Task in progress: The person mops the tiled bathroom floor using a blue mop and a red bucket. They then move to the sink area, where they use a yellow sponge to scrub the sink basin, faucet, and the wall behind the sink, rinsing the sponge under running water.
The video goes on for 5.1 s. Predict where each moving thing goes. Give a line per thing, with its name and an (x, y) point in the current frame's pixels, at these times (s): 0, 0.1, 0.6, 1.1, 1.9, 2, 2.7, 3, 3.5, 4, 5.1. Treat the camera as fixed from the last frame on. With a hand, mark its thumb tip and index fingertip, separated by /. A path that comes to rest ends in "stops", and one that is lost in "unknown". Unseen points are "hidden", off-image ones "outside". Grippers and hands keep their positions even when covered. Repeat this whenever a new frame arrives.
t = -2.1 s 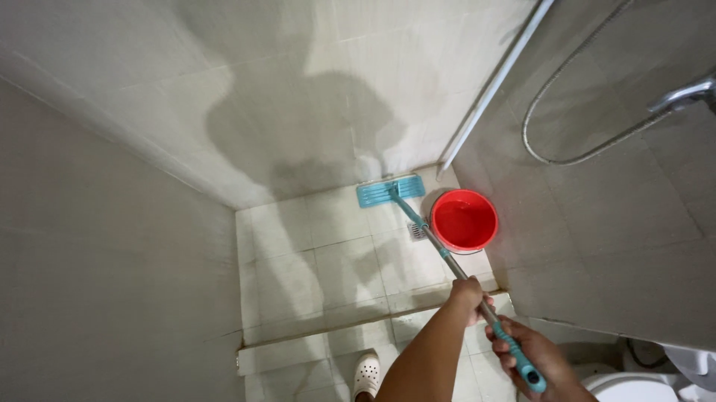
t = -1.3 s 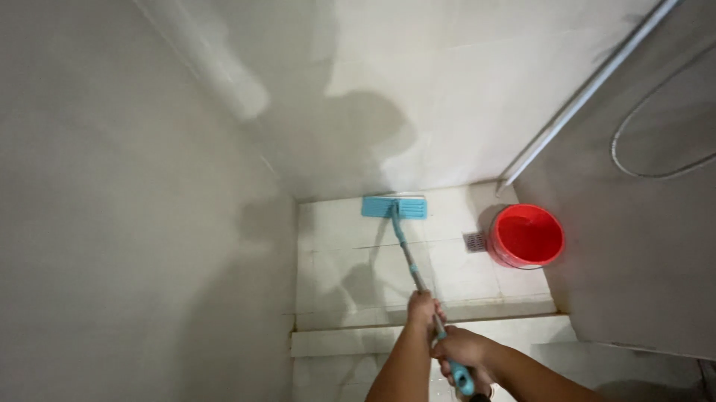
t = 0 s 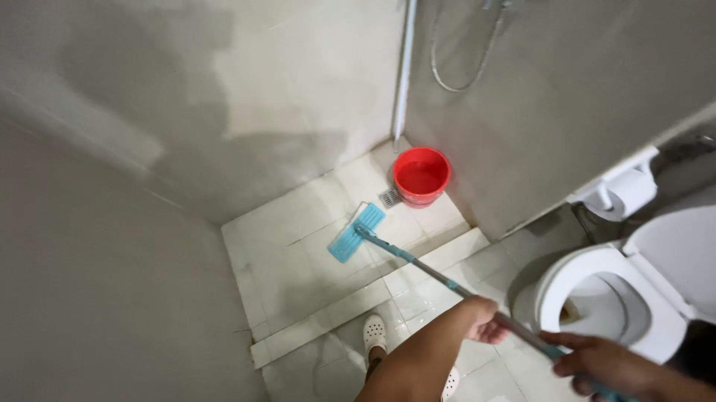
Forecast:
blue flat mop: (431, 271) (447, 272) (507, 267) (440, 224) (431, 207) (446, 202) (320, 262) (320, 264) (390, 222) (455, 210) (444, 177)
left hand: (499, 310)/(510, 326) (523, 306)/(532, 326) (555, 292)/(543, 295) (481, 225)/(473, 222) (482, 216)/(476, 215) (467, 214)/(458, 214) (333, 269)/(328, 270) (342, 267)/(334, 272) (418, 231)/(404, 234) (464, 208)/(474, 211) (453, 190)/(453, 179)
right hand: (559, 368)/(543, 342) (598, 372)/(581, 344) outside/(672, 300) (484, 201)/(483, 203) (460, 163)/(467, 183) (448, 142)/(451, 163) (318, 232)/(325, 241) (320, 231)/(333, 241) (380, 184)/(397, 198) (464, 173)/(477, 190) (451, 127)/(475, 131)

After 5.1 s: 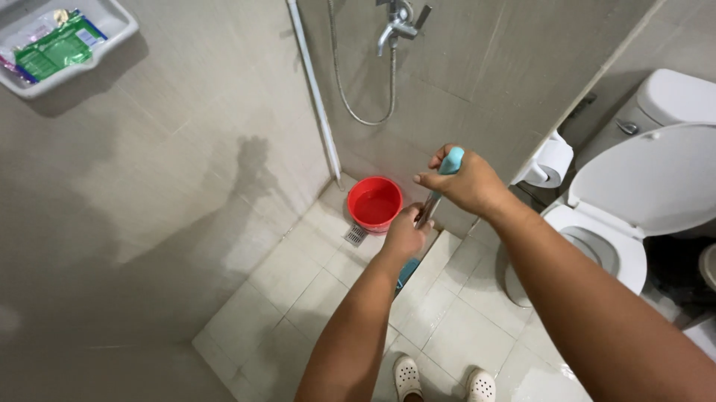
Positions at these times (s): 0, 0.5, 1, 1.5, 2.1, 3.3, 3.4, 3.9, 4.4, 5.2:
blue flat mop: (425, 218) (455, 184) (469, 127) (461, 106) (458, 112) (466, 112) (466, 110) (466, 123) (426, 118) (339, 213)
left hand: (432, 223)/(428, 212) (454, 195)/(452, 177) (467, 146)/(463, 128) (463, 117)/(447, 105) (470, 113)/(458, 112) (473, 100)/(469, 94) (475, 98)/(468, 95) (482, 103)/(461, 79) (429, 87)/(421, 84) (476, 112)/(442, 106)
right hand: (420, 178)/(441, 173) (469, 154)/(473, 151) (479, 94)/(482, 89) (506, 80)/(513, 61) (505, 100)/(512, 81) (493, 80)/(505, 59) (495, 79)/(506, 57) (495, 82)/(506, 61) (481, 90)/(485, 74) (505, 104)/(504, 95)

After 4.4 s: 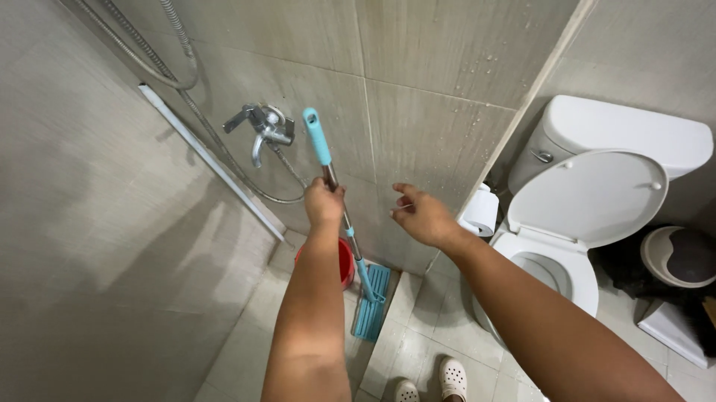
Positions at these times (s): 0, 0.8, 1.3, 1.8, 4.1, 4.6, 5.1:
blue flat mop: (347, 223) outside stops
left hand: (343, 187)/(333, 185) (402, 204)/(365, 196) (581, 265)/(561, 215) outside outside outside outside
right hand: (394, 214)/(398, 185) (425, 224)/(424, 206) (604, 255)/(607, 230) outside unknown

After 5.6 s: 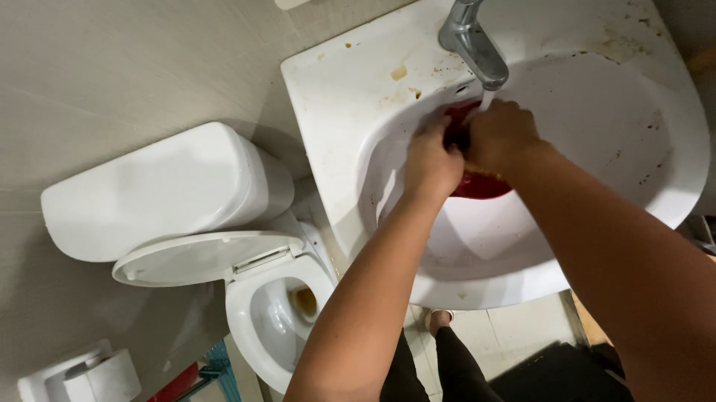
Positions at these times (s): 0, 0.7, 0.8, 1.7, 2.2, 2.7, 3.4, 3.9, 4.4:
black scrub brush with yellow bristles: (464, 145) (504, 133) (502, 133) (504, 135) (511, 138) (498, 152) (402, 103) (415, 71) (424, 79)
dark red water dipper: (475, 162) (494, 157) (493, 157) (503, 156) (513, 157) (516, 156) (511, 160) (411, 149) (411, 149)
left hand: (451, 145)/(449, 115) (481, 179)/(451, 132) (481, 181)/(451, 132) (493, 201)/(455, 145) (499, 205)/(460, 147) (498, 205)/(464, 146) (489, 211)/(459, 166) (479, 209)/(443, 154) (398, 86)/(405, 56)
right hand: (469, 152)/(482, 134) (503, 138)/(520, 130) (503, 137)/(523, 131) (493, 152)/(533, 139) (497, 158)/(539, 145) (488, 160)/(528, 146) (408, 121)/(422, 80) (410, 105)/(421, 66) (411, 99)/(418, 69)

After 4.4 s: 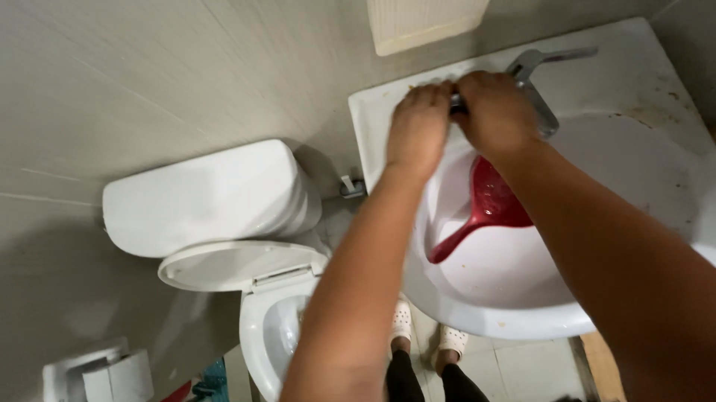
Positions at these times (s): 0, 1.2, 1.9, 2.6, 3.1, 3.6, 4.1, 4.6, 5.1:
black scrub brush with yellow bristles: (455, 104) (409, 124) (411, 83) (387, 210) (414, 162) (477, 170) (478, 176) (374, 152) (371, 112)
left hand: (440, 111)/(446, 83) (390, 131)/(391, 119) (410, 98)/(408, 91) (381, 218)/(380, 204) (403, 163)/(403, 152) (469, 171)/(470, 168) (464, 177)/(463, 174) (356, 157)/(360, 145) (351, 116)/(355, 108)
right hand: (450, 122)/(456, 95) (417, 135)/(410, 104) (425, 99)/(416, 79) (409, 232)/(397, 201) (426, 172)/(422, 145) (484, 175)/(483, 166) (481, 192)/(485, 171) (388, 170)/(382, 143) (383, 127)/(372, 100)

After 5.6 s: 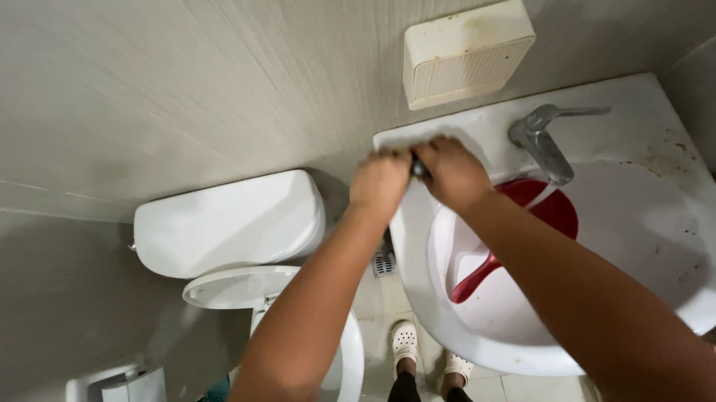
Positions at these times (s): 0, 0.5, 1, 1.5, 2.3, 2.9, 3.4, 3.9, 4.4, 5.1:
black scrub brush with yellow bristles: (416, 165) (440, 264) (420, 176) (432, 186) (468, 249) (510, 298) (552, 297) (492, 283) (481, 237) (451, 210)
left hand: (397, 166)/(396, 161) (420, 270)/(421, 263) (407, 187)/(409, 168) (410, 192)/(411, 181) (444, 251)/(444, 247) (482, 291)/(485, 286) (535, 290)/(537, 288) (478, 294)/(476, 281) (471, 229)/(468, 224) (442, 193)/(447, 189)
right hand: (421, 180)/(415, 154) (454, 277)/(441, 244) (438, 184)/(426, 166) (435, 197)/(429, 174) (463, 264)/(455, 237) (503, 319)/(503, 291) (549, 308)/(557, 293) (499, 302)/(503, 279) (495, 247)/(493, 235) (454, 217)/(466, 208)

